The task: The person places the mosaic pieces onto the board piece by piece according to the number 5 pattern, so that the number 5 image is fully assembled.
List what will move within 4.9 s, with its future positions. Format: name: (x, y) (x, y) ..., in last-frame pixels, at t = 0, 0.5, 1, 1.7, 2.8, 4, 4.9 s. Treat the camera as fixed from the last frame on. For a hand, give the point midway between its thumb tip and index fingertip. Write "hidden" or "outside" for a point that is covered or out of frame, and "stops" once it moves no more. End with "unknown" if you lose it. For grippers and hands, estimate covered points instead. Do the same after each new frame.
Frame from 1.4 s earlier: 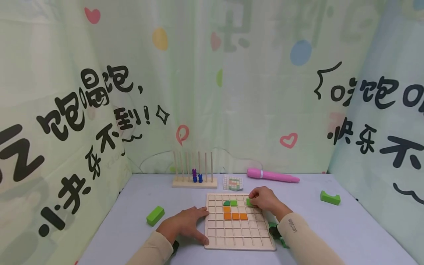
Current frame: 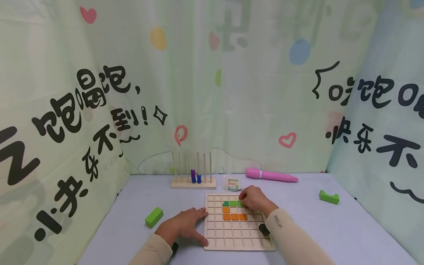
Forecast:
light green square tile: (278, 213) (278, 213) (278, 213) (278, 212) (257, 203) (247, 203) (247, 204)
right hand: (246, 199) (260, 198) (279, 206) (283, 211) (262, 200) (253, 200) (263, 202)

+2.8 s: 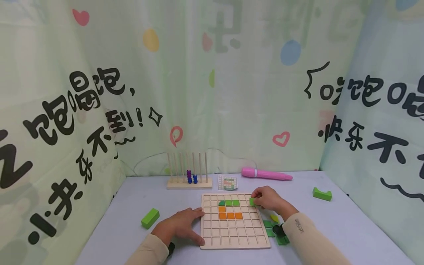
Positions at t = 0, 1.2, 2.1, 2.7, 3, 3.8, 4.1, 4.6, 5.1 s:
light green square tile: (252, 202) (242, 202) stops
yellow quarter-circle tile: (275, 218) (275, 218) (275, 218) (273, 217) (273, 217) (272, 210) (266, 211) (253, 211) (247, 214)
right hand: (257, 199) (248, 199) (258, 201) (276, 215) (277, 216) (273, 211) (268, 211) (257, 212) (251, 211)

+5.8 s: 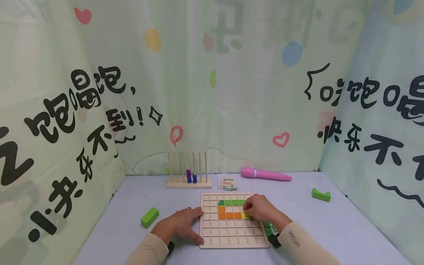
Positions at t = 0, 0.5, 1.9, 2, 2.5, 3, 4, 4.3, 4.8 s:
green square tile: (266, 224) (266, 224) (255, 221) (251, 221) (246, 222) stops
right hand: (250, 210) (264, 213) (260, 217) (257, 217) (253, 218) (252, 219) (271, 217) (277, 223) (281, 227)

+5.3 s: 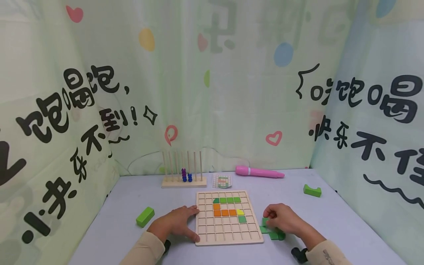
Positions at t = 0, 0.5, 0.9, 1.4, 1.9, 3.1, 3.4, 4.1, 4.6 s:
green square tile: (265, 222) (249, 224) (243, 225) stops
green quarter-circle tile: (282, 236) (282, 236) (282, 236) (282, 236) (282, 236) (282, 236) (281, 236) (274, 231) (254, 233)
right hand: (269, 218) (254, 221) (249, 221) (249, 223) (249, 223) (278, 225) (282, 233) (277, 228) (258, 230)

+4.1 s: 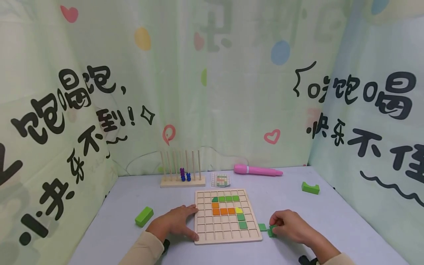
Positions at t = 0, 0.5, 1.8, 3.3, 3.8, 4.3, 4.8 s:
green quarter-circle tile: (272, 229) (252, 231) (244, 234) stops
green square tile: (262, 227) hidden hidden (263, 228) (259, 224) (239, 231) (235, 234)
right hand: (276, 226) (256, 228) (248, 228) (268, 225) (264, 221) (246, 227) (242, 230)

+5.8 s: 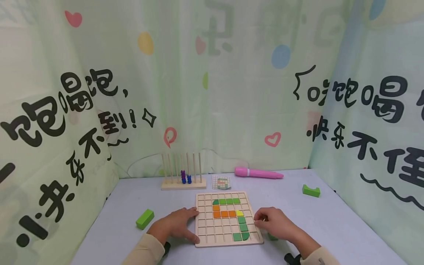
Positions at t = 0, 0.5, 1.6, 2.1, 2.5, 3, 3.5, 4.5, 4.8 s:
green square tile: (273, 237) (272, 235) (258, 230) (234, 235) (228, 237) stops
right hand: (259, 220) (275, 230) (262, 226) (239, 231) (234, 233) (234, 234) (234, 233) (287, 220) (288, 221)

